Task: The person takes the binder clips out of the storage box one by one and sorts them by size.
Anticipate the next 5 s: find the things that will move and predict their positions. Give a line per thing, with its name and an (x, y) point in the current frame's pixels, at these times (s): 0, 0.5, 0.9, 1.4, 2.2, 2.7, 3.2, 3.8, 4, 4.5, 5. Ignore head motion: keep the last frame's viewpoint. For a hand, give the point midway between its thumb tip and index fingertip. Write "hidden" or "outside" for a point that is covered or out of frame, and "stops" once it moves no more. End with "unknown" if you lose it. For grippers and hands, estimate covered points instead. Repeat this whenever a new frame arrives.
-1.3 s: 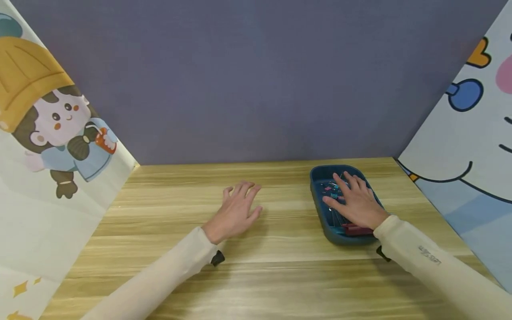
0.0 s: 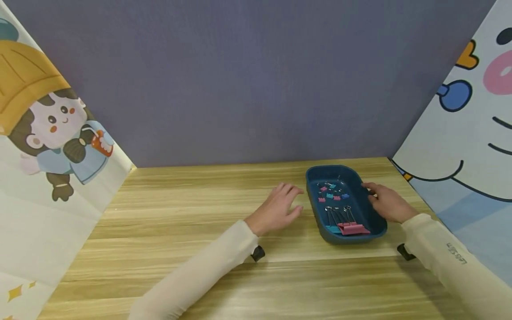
large pink binder clip: (350, 227) (350, 227) (350, 227) (350, 227) (346, 224) (334, 203) (306, 189) (284, 189) (279, 189) stops
left hand: (306, 200) (327, 203) (335, 210) (347, 223) (344, 229) (334, 207) (306, 194) (285, 192) (280, 192) stops

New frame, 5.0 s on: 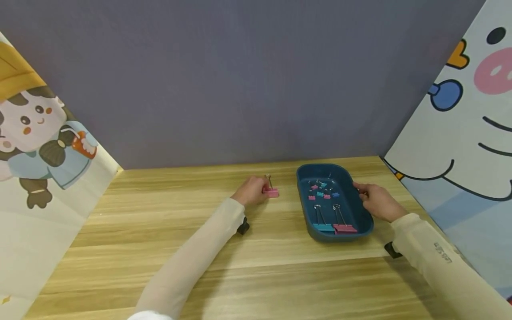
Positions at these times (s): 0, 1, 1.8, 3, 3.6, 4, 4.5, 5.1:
large pink binder clip: (345, 228) (345, 228) (345, 228) (345, 228) (347, 220) (342, 210) (322, 195) (280, 189)
left hand: (271, 194) (317, 199) (328, 219) (346, 234) (344, 226) (339, 214) (318, 200) (279, 195)

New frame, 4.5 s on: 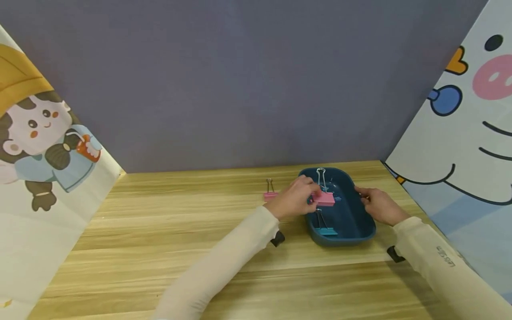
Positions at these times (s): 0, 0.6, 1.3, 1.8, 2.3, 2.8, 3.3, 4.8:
large pink binder clip: (324, 198) (283, 192) (251, 195) (255, 197) stops
left hand: (320, 203) (281, 198) (250, 200) (255, 200) (256, 198) (257, 198) (263, 188) (330, 228)

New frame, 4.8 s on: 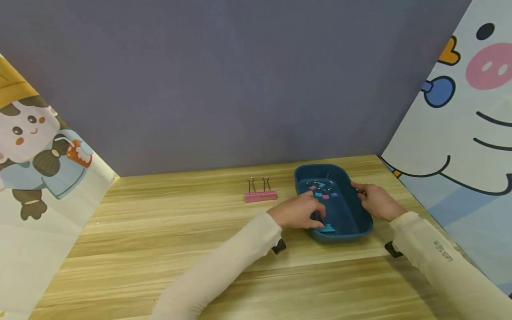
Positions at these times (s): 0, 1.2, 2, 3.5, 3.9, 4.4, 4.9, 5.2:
large teal binder clip: (326, 228) (331, 222) (319, 202) (236, 192) (232, 197) (237, 199) stops
left hand: (327, 225) (327, 224) (318, 205) (235, 197) (231, 200) (235, 201) (237, 201) (241, 195)

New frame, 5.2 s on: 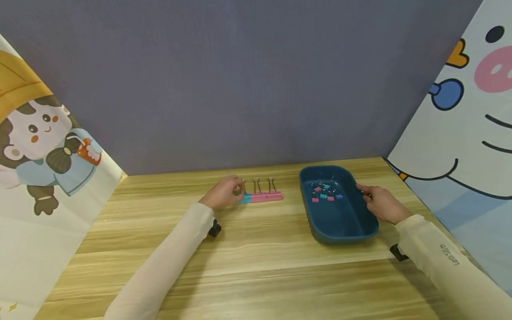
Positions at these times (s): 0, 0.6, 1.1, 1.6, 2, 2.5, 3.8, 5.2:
small pink binder clip: (315, 200) (315, 200) (315, 200) hidden hidden hidden (317, 187) (281, 212)
left hand: (247, 195) (291, 193) (319, 203) (325, 201) (322, 202) (325, 197) (320, 184) (284, 217)

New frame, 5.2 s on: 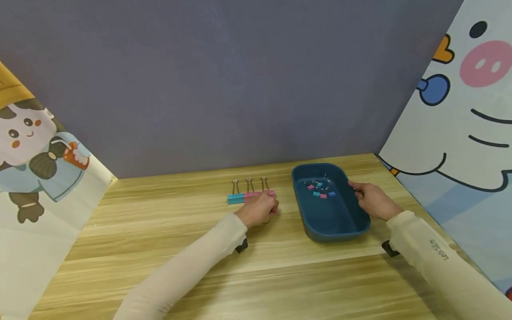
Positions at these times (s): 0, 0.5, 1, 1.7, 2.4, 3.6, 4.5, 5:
small teal binder clip: (316, 194) (316, 194) (316, 194) (316, 194) hidden hidden (279, 192) (261, 214)
left hand: (278, 216) (281, 192) (307, 193) (325, 196) (321, 201) (321, 197) (282, 194) (264, 213)

